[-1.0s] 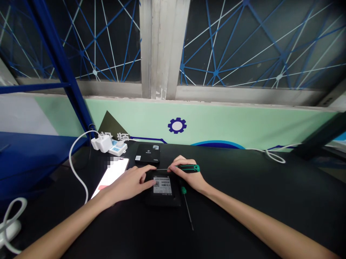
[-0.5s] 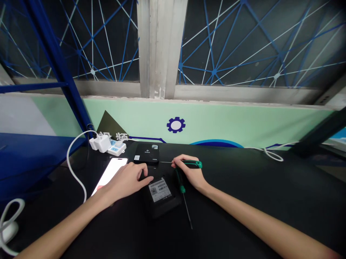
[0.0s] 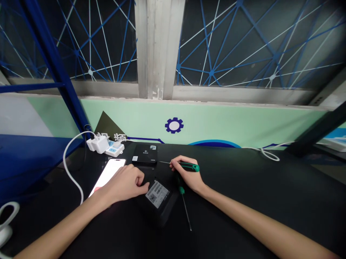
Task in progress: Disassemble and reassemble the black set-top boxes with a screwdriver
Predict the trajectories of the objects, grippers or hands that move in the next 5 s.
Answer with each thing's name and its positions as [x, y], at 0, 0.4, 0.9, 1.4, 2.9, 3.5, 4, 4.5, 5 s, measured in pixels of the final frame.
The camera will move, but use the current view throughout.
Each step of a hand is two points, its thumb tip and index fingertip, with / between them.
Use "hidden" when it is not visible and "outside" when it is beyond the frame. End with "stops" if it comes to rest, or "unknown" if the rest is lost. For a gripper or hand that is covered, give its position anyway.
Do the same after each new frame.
black set-top box with white label: [157, 197] [157, 192] [157, 192] [158, 192] [158, 192] [158, 192] [158, 192] [158, 192] [162, 190]
green and black screwdriver: [183, 165] [186, 165] [191, 164] [190, 163] [183, 161] [177, 160] [175, 157] stops
left hand: [146, 184]/[132, 186] [149, 179]/[134, 197] [147, 175]/[139, 179] [150, 171]/[129, 177] [135, 167]/[142, 158] [135, 173]/[141, 176] [133, 173]/[134, 178] [151, 176]/[148, 174] [154, 177]/[150, 173]
right hand: [171, 160]/[172, 167] [174, 159]/[175, 164] [179, 156]/[183, 168] [177, 156]/[183, 168] [167, 159]/[176, 167] [164, 165]/[173, 164] [163, 165]/[171, 163] [164, 171]/[167, 158] [169, 168]/[169, 165]

